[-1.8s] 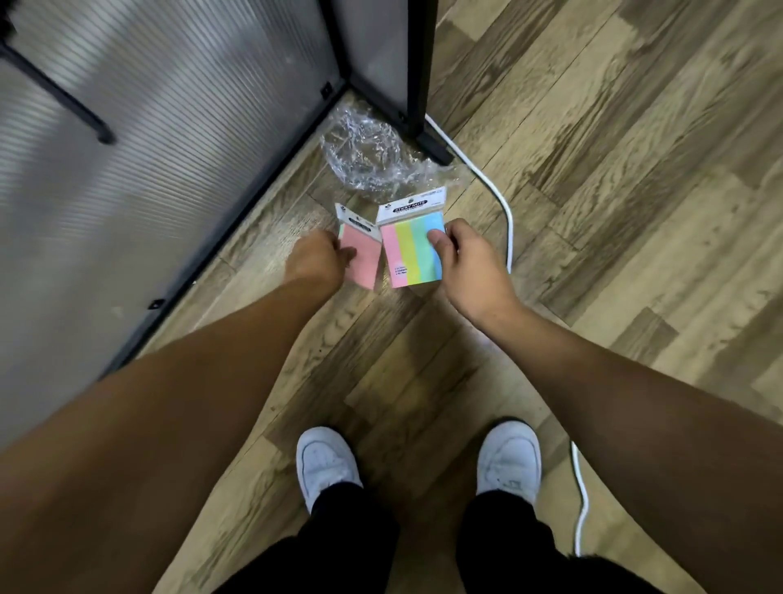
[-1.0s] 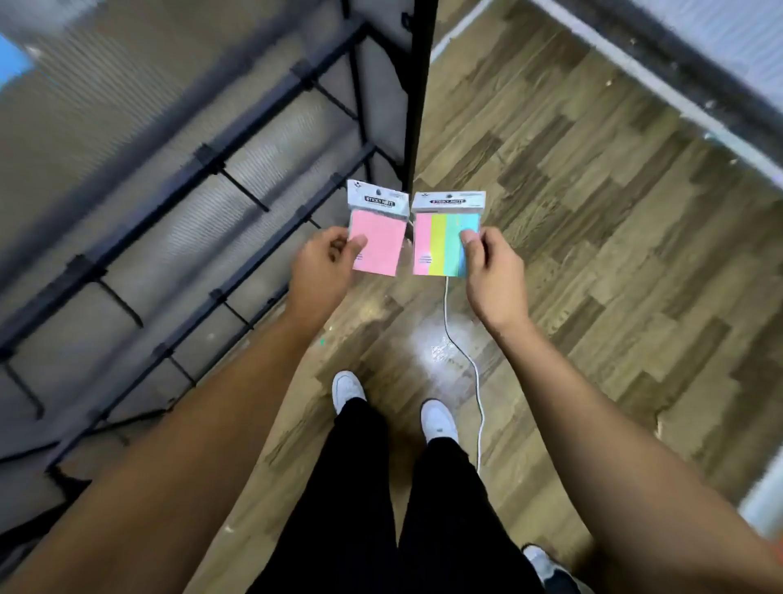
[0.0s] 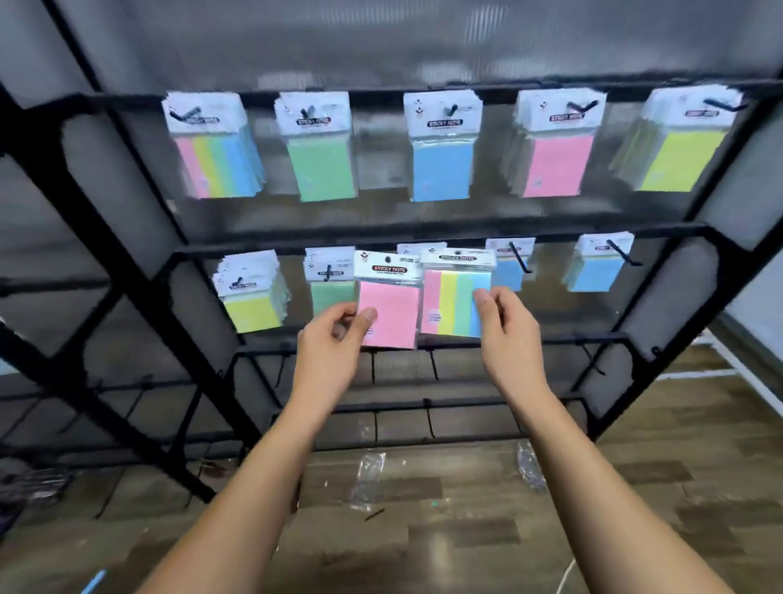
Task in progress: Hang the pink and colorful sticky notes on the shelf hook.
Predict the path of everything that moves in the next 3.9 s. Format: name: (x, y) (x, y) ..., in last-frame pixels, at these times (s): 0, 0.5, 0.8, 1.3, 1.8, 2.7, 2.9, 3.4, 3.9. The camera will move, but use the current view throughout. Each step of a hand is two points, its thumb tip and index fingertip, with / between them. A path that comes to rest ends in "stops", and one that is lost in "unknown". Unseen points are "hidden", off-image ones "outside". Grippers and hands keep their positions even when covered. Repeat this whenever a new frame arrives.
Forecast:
pink sticky note pack: (388, 301) (256, 256) (206, 255) (193, 255) (196, 252) (411, 250) (471, 245) (575, 207) (575, 162)
rainbow striped sticky note pack: (454, 294) (313, 227) (215, 178) (208, 167) (224, 158) (214, 159) stops
left hand: (369, 309)/(370, 318) (219, 262)/(226, 272) (159, 258)/(168, 266) (146, 260)/(150, 263) (149, 258)/(156, 260) (378, 252)/(383, 254) (442, 243)/(445, 247) (520, 229)/(521, 235) (520, 229)/(518, 235)
right hand: (480, 293)/(486, 319) (321, 224)/(323, 252) (211, 171)/(219, 202) (203, 161)/(211, 192) (220, 157)/(232, 187) (423, 254)/(418, 275) (487, 241)/(483, 266) (617, 193)/(599, 218) (622, 149)/(606, 179)

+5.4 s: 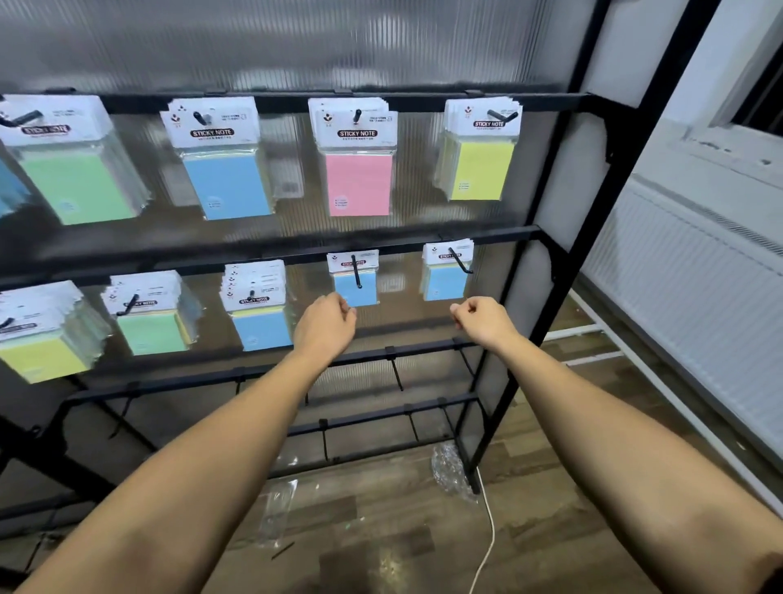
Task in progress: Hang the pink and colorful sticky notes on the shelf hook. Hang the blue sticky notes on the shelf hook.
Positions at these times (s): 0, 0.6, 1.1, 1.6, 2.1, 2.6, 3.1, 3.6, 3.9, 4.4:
blue sticky note pack: (447, 272) (447, 272) (438, 274) (449, 283) (456, 304) (331, 299) (214, 222) (200, 171) (203, 171) (216, 167)
blue sticky note pack: (355, 279) (355, 279) (361, 282) (361, 292) (360, 327) (248, 316) (157, 289) (149, 278) (159, 270) (178, 261)
left hand: (351, 307)/(347, 313) (360, 299)/(332, 292) (357, 294)/(340, 296) (351, 298)/(345, 312) (344, 331)/(338, 357) (226, 327)/(221, 360) (130, 302)/(120, 338) (118, 289)/(114, 318) (123, 280)/(127, 308) (139, 269)/(152, 291)
right hand: (455, 306)/(458, 326) (446, 287)/(475, 283) (444, 283)/(463, 289) (465, 287)/(474, 309) (477, 306)/(477, 334) (358, 297)/(367, 328) (240, 220)/(254, 255) (234, 173)/(237, 210) (239, 174)/(240, 213) (248, 166)/(249, 201)

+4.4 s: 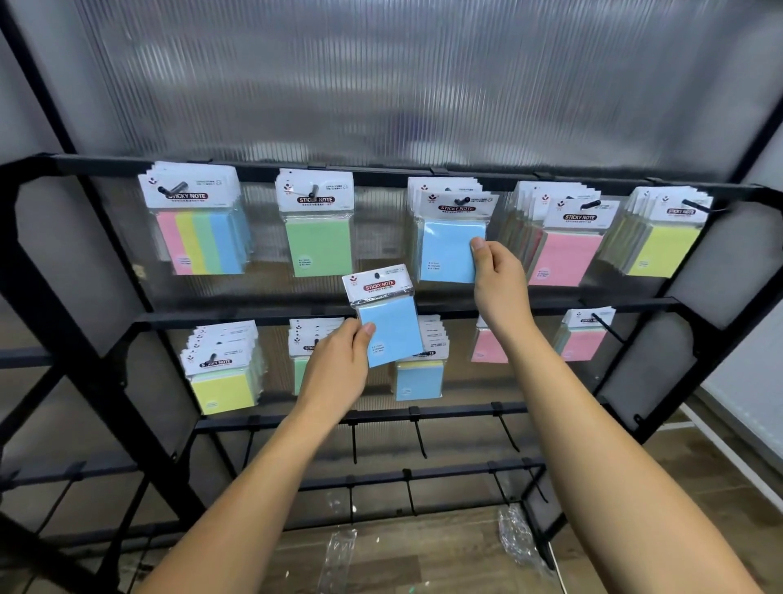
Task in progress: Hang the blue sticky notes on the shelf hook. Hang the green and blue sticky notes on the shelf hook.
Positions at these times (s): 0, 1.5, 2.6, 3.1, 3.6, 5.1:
blue sticky note pack: (387, 316) (469, 248) (447, 243) (452, 236) stops
blue sticky note pack: (420, 374) (420, 374) (420, 374) (420, 374) (420, 374) (422, 399)
green sticky note pack: (307, 366) (307, 366) (307, 366) (307, 366) (307, 366) (342, 404)
left hand: (368, 324)/(370, 344) (412, 322)/(403, 336) (397, 328)/(387, 340) (377, 390)/(369, 398) (323, 386)/(294, 381) (325, 412)/(313, 443)
right hand: (477, 240)/(479, 271) (493, 250)/(508, 286) (467, 254)/(479, 293) (437, 378)/(441, 395) (417, 380)/(448, 378) (448, 395)/(449, 425)

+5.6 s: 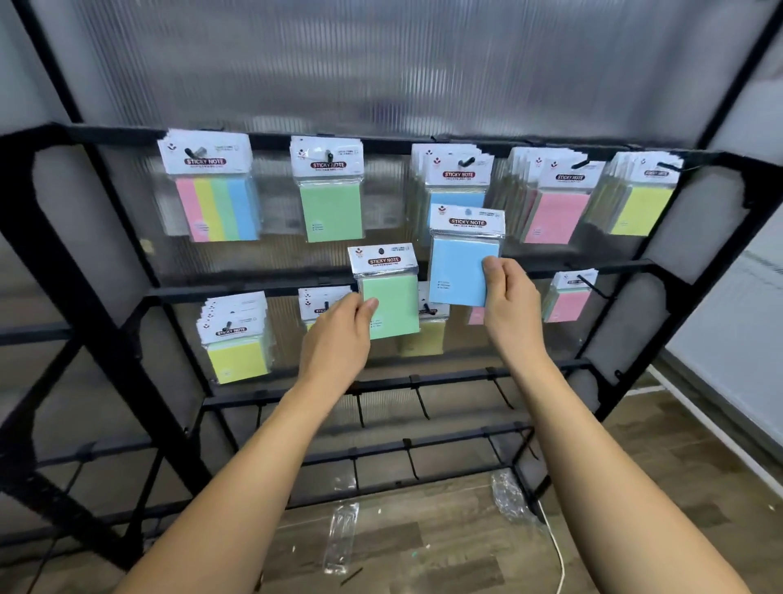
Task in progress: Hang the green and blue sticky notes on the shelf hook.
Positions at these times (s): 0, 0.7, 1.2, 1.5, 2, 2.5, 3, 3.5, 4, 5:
blue sticky note pack: (464, 257) (468, 205) (464, 210) (464, 204) (466, 206) (453, 209) (460, 207) stops
green sticky note pack: (388, 293) (396, 276) (396, 273) (393, 274) (393, 277) (391, 291) (381, 333) (349, 283) (330, 220) (335, 203)
left hand: (369, 299)/(361, 325) (378, 282)/(371, 305) (379, 279)/(371, 303) (375, 279)/(366, 303) (373, 282)/(364, 306) (372, 297)/(363, 324) (361, 342)/(354, 373) (318, 307)/(315, 332) (299, 308)/(286, 325) (297, 298)/(286, 314)
right hand: (491, 258)/(479, 280) (494, 207)/(489, 237) (489, 212)/(488, 241) (491, 206)/(491, 237) (494, 207)/(498, 239) (477, 218)/(474, 248) (421, 318)/(413, 350) (371, 276)/(374, 298) (358, 216)/(353, 242) (361, 198)/(362, 229)

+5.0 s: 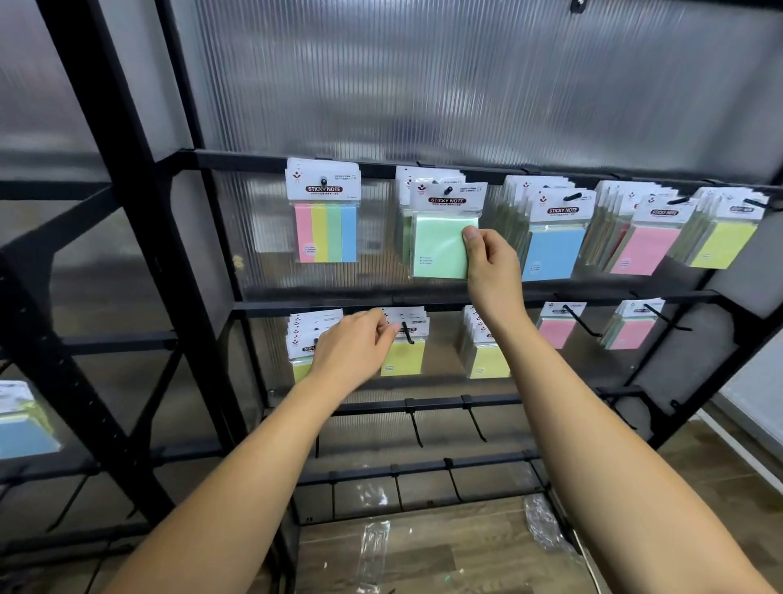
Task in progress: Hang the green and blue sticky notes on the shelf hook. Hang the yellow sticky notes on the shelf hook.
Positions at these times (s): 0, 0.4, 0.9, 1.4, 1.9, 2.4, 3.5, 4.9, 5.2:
yellow sticky note pack: (404, 349) (404, 349) (404, 349) (404, 349) (397, 351) (394, 364) (602, 376) outside outside
yellow sticky note pack: (303, 363) (303, 363) (303, 363) (303, 363) (323, 366) (326, 374) (497, 358) (700, 279) (695, 283)
left hand: (395, 321)/(381, 336) (393, 325)/(379, 341) (370, 371)/(359, 381) (322, 381)/(302, 388) (320, 375)/(292, 382) (321, 385)/(305, 406) (485, 368)/(468, 389) (718, 281)/(696, 302) (714, 286)/(692, 304)
right hand: (470, 228)/(468, 258) (456, 238)/(453, 268) (426, 353)/(421, 370) (405, 362)/(419, 376) (394, 358)/(417, 367) (408, 368)/(417, 391) (615, 387)/(613, 421) outside outside

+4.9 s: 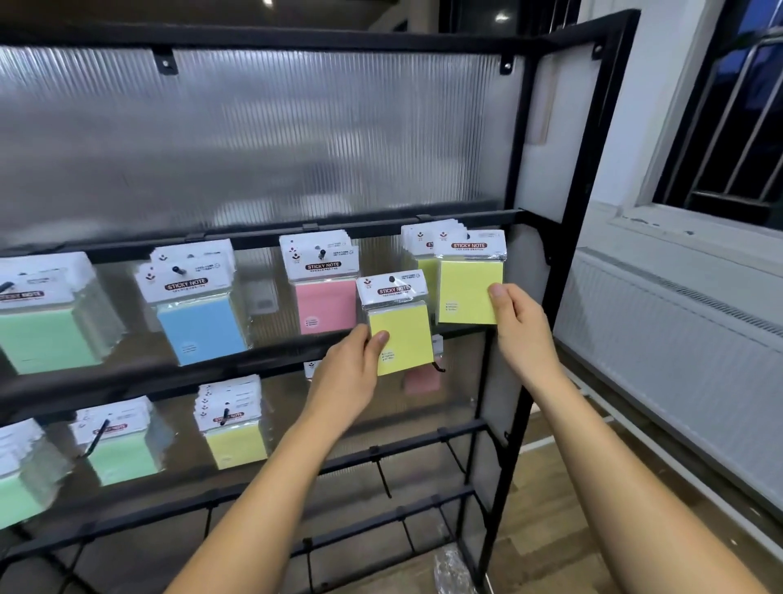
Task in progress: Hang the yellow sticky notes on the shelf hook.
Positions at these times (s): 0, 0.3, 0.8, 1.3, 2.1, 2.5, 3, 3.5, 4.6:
yellow sticky note pack: (470, 279) (465, 284) (457, 277) (450, 272) (450, 272) hidden hidden hidden hidden
yellow sticky note pack: (398, 325) (397, 329) (395, 326) (406, 327) (451, 314) (465, 276) (458, 281) (445, 275) (446, 268)
left hand: (382, 332)/(374, 356) (381, 337)/(377, 358) (379, 335)/(375, 353) (391, 336)/(386, 354) (438, 326)/(421, 348) (421, 327)/(405, 340) (419, 330)/(404, 343) (417, 331)/(403, 343) (359, 414)/(340, 411)
right hand: (493, 286)/(491, 312) (486, 288)/(485, 314) (477, 281)/(476, 310) (459, 301)/(457, 329) (480, 312)/(473, 332) (493, 275)/(485, 294) (484, 280)/(478, 300) (468, 272)/(468, 295) (434, 392)/(444, 404)

